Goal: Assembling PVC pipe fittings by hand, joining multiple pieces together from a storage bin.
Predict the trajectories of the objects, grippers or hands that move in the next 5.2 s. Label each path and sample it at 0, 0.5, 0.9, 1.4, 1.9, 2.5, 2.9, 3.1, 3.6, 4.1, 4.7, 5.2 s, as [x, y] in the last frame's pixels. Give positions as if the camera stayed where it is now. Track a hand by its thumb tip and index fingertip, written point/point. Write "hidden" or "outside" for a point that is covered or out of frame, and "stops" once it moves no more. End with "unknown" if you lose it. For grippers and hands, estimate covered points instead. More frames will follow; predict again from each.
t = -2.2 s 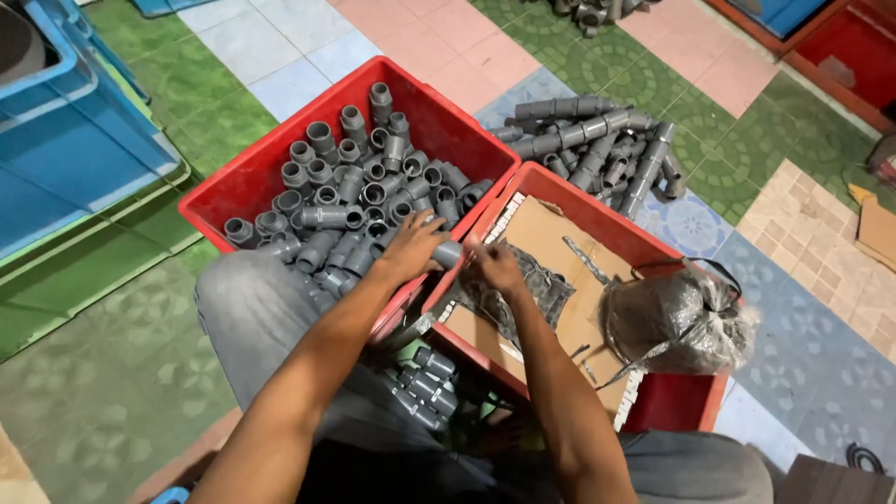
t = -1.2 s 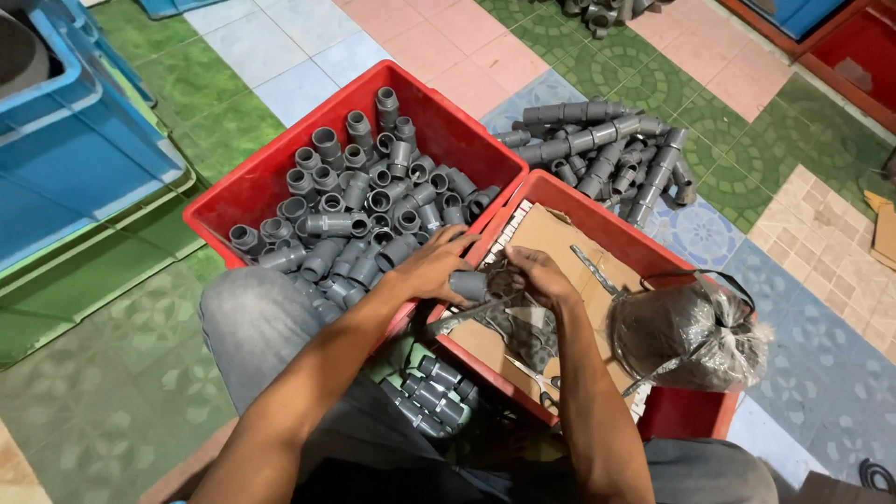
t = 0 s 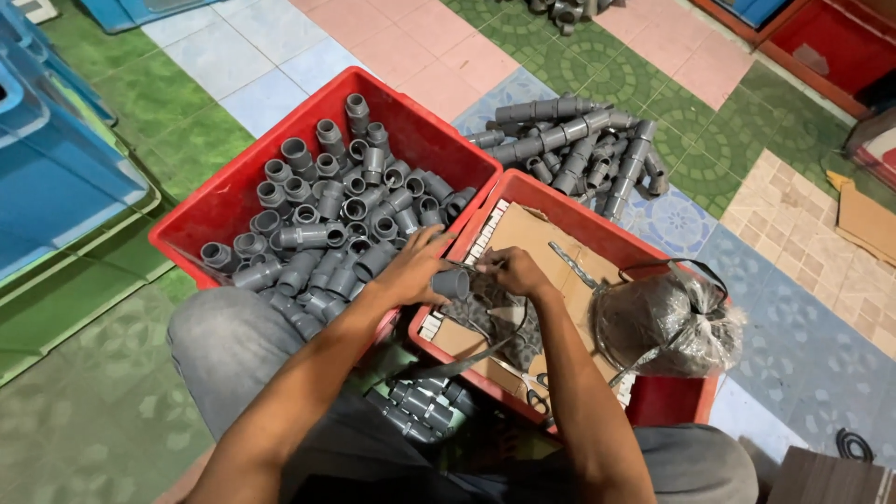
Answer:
gray PVC pipe fitting: [447, 283] [434, 262] [441, 268] [454, 279] [465, 280] [453, 304] [445, 311] [433, 324] [433, 344] [420, 359] [441, 388] [434, 379]
long gray plastic strap: [483, 353] [481, 339] [497, 350] [489, 351] [486, 360] [466, 258] [461, 265] [477, 255] [470, 275] [466, 252] [470, 296] [489, 260]
left hand: [447, 306]/[451, 268] [435, 283]/[431, 252] [438, 289]/[440, 255] [429, 294]/[428, 277] [433, 274]/[433, 274] [459, 249]/[464, 242] [449, 273]/[456, 260] [465, 300]/[461, 297] [451, 330]/[435, 333] [460, 296]/[438, 306] [463, 329]/[448, 333] [453, 320]/[450, 319]
right hand: [474, 269]/[475, 265] [505, 268]/[503, 262] [484, 283]/[484, 276] [459, 279]/[472, 290] [471, 272]/[476, 300] [450, 303]/[471, 305] [460, 282]/[467, 297] [468, 275]/[466, 288] [478, 262]/[468, 268] [447, 364]/[437, 350] [476, 277]/[484, 308] [492, 320]/[491, 303]

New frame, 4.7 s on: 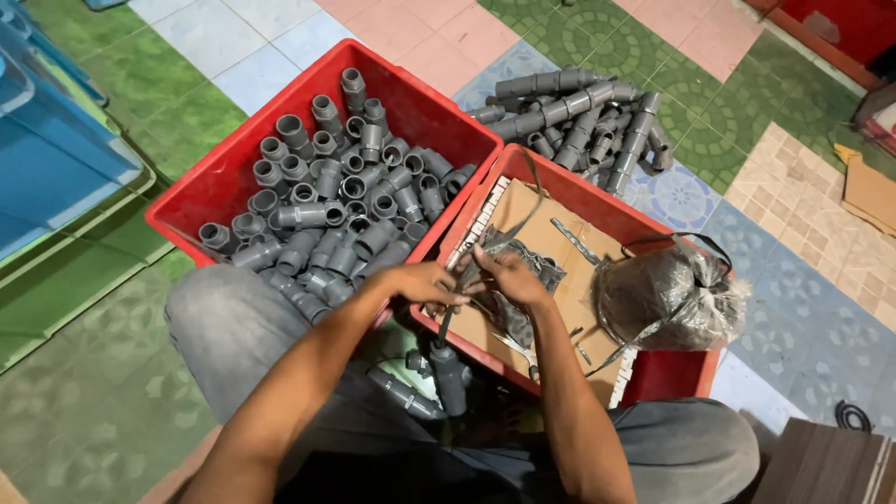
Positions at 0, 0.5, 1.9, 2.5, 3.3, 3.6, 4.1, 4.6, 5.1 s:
gray PVC pipe fitting: hidden hidden [365, 278] [400, 246] [455, 290] [466, 299] [479, 301] [482, 300] [475, 297]
long gray plastic strap: [470, 269] [489, 235] [556, 204] [556, 204] [450, 318] [452, 326] [471, 332] [470, 333] [489, 303]
gray patterned cloth: [521, 283] [507, 266] [502, 248] [502, 248] [502, 248] [502, 248] [502, 248] [502, 248] [498, 254]
left hand: [465, 303]/[449, 307] [454, 296]/[452, 295] [366, 257]/[359, 262] [400, 272]/[393, 225] [449, 308]/[460, 277] [455, 327]/[468, 288] [467, 330]/[477, 289] [479, 327]/[480, 290] [470, 328]/[466, 294]
right hand: [476, 249]/[485, 280] [493, 296]/[492, 279] [367, 300]/[367, 249] [399, 226]/[408, 232] [461, 298]/[465, 300] [476, 282]/[476, 291] [489, 260]/[494, 283] [504, 247]/[506, 260] [522, 234]/[518, 239]

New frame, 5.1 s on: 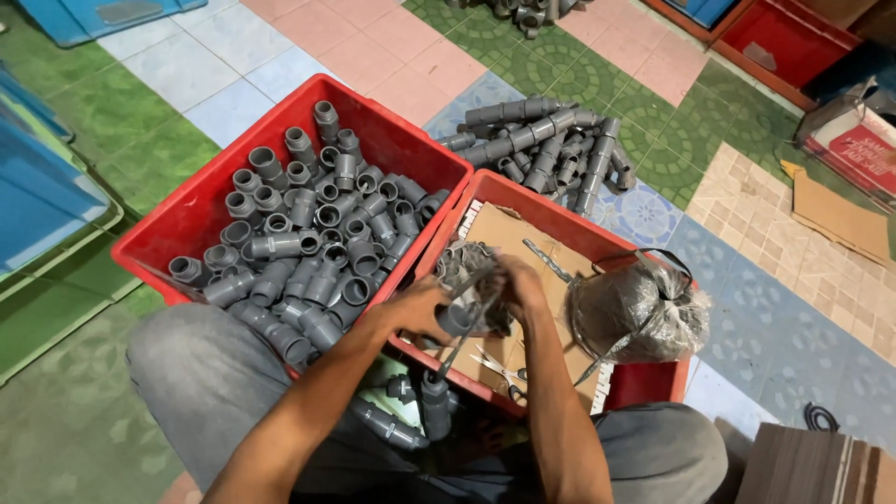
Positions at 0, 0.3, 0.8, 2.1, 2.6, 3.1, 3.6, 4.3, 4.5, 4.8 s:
gray PVC pipe fitting: [454, 319] [459, 316] [449, 314] [442, 306] [442, 310] [459, 306] [475, 314] [461, 286] stops
long gray plastic strap: [468, 325] [462, 362] [451, 354] [456, 354] [453, 353] [474, 351] [470, 355] [470, 355] [452, 352] [441, 355]
left hand: [449, 351]/[444, 317] [450, 343]/[446, 309] [439, 336]/[437, 304] [434, 329]/[437, 286] [449, 338]/[442, 288] [446, 321]/[441, 289] [463, 333]/[455, 298] [441, 301]/[450, 265] [454, 307]/[460, 273] [433, 298]/[439, 272]
right hand: [496, 256]/[493, 261] [466, 280]/[473, 262] [466, 279]/[469, 272] [478, 303]/[480, 298] [471, 302]/[474, 298] [490, 286]/[493, 303] [506, 303]/[510, 297] [486, 295]/[489, 283] [461, 296]/[469, 287] [461, 304]/[468, 293]

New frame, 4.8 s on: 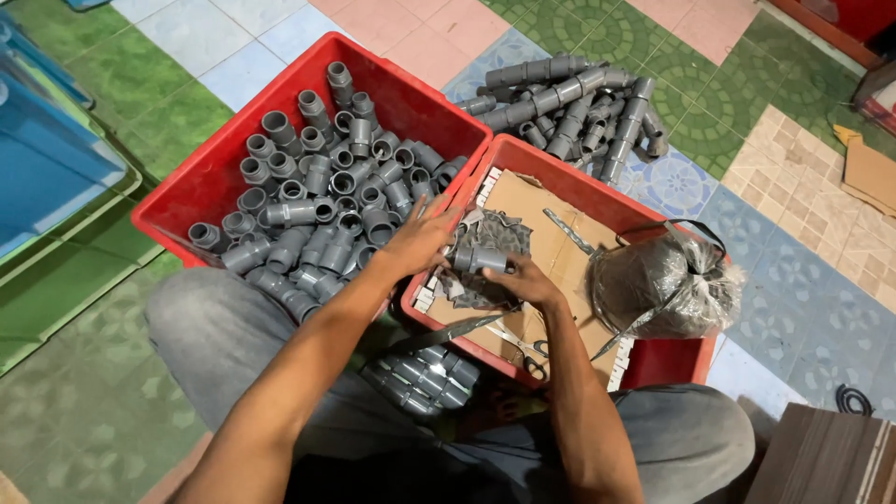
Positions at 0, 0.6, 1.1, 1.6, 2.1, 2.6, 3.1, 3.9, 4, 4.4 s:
gray PVC pipe fitting: [480, 260] [475, 263] [481, 264] [473, 269] [448, 328] [420, 313] [398, 346] [432, 354] stops
long gray plastic strap: [455, 329] [447, 332] [452, 333] [450, 341] [464, 247] [493, 241] [445, 259] [466, 275] [459, 272] [468, 227]
gray patterned cloth: [490, 249] [490, 249] [490, 249] [490, 249] [490, 249] [490, 249] [490, 249] [490, 249] [495, 257] [509, 246]
left hand: [448, 271]/[454, 244] [460, 283]/[465, 248] [450, 271]/[453, 246] [452, 241]/[450, 243] [478, 202]/[476, 208] [460, 291]/[435, 296] [451, 265]/[445, 290] [471, 283]/[462, 287] [463, 281]/[456, 283] [449, 292]/[445, 287]
right hand: [476, 278]/[483, 267] [471, 259]/[472, 270] [472, 275]/[482, 264] [466, 293]/[472, 280] [446, 300]/[487, 321] [476, 231]/[475, 265] [438, 354]/[429, 338] [491, 233]/[487, 235] [493, 262]/[490, 253] [504, 289]/[495, 268]

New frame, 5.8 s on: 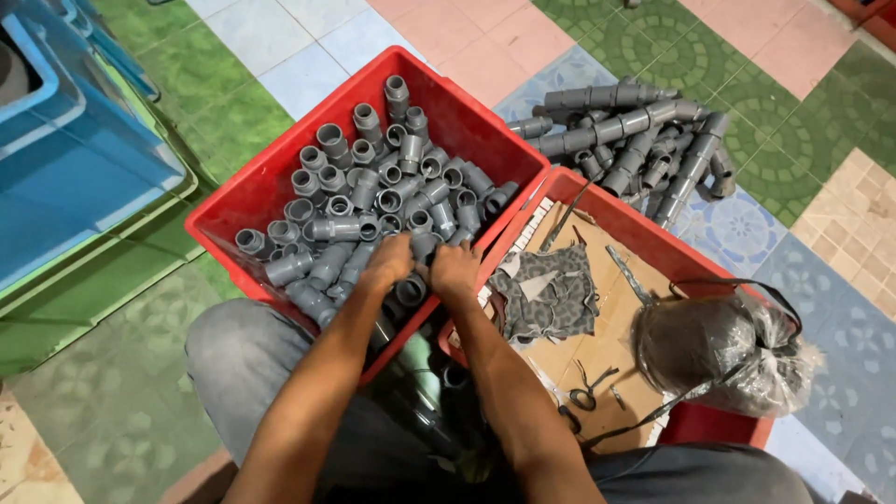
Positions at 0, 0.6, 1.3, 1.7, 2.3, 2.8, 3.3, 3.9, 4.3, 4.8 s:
gray PVC pipe fitting: [420, 252] [470, 254] [502, 300] [507, 302] [498, 290] [466, 269] [481, 282] [492, 289] [503, 336] [448, 379]
long gray plastic strap: [563, 217] [489, 341] [501, 342] [498, 354] [501, 337] [519, 259] [494, 349] [486, 350] [498, 273] [478, 282]
left hand: [412, 264]/[409, 247] [463, 271]/[475, 241] [492, 323]/[504, 292] [496, 324]/[510, 289] [489, 311]/[500, 275] [460, 292]/[464, 255] [479, 310]/[480, 268] [457, 294]/[467, 266] [477, 253]/[482, 253] [484, 239]/[490, 234]
right hand: [426, 270]/[440, 259] [494, 330]/[501, 347] [554, 248]/[558, 258] [533, 280]/[533, 276] [540, 271]/[536, 260] [550, 277]/[550, 275] [506, 290]/[509, 280] [510, 290]/[511, 309] [521, 349]/[504, 334] [467, 361]/[450, 362]

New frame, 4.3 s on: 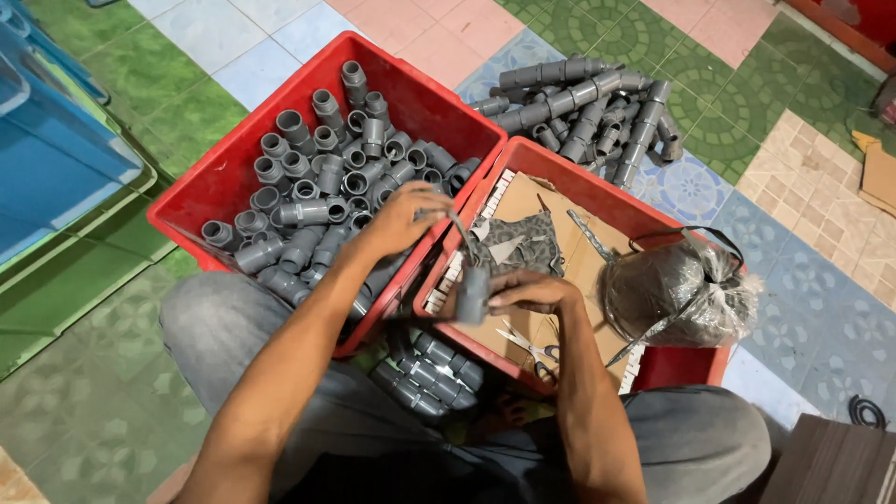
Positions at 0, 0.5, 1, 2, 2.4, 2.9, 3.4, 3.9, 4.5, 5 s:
gray PVC pipe fitting: [473, 294] [422, 333] [426, 313] [443, 362] [424, 353] hidden hidden hidden hidden hidden
long gray plastic strap: [465, 238] [444, 244] [469, 247] [479, 280] [476, 245] [485, 233] [468, 254] [463, 256] hidden hidden
gray patterned cloth: [521, 246] [521, 246] [521, 246] [521, 246] [522, 265] [580, 278] [516, 272] stops
left hand: [441, 216]/[446, 216] [446, 199]/[451, 195] [453, 295]/[428, 297] [461, 269]/[462, 273] [457, 315]/[457, 313] [464, 308]/[461, 318] [465, 298]/[446, 300] [453, 293]/[452, 294] [403, 246]/[402, 241] [345, 245]/[340, 250]
right hand: [491, 304]/[475, 294] [438, 314]/[423, 317] [483, 228]/[479, 235] [454, 301]/[454, 317] [491, 272]/[497, 260] [552, 272]/[560, 270] [465, 269]/[471, 269] [447, 245]/[457, 254] [431, 226]/[435, 225] [353, 250]/[368, 253]

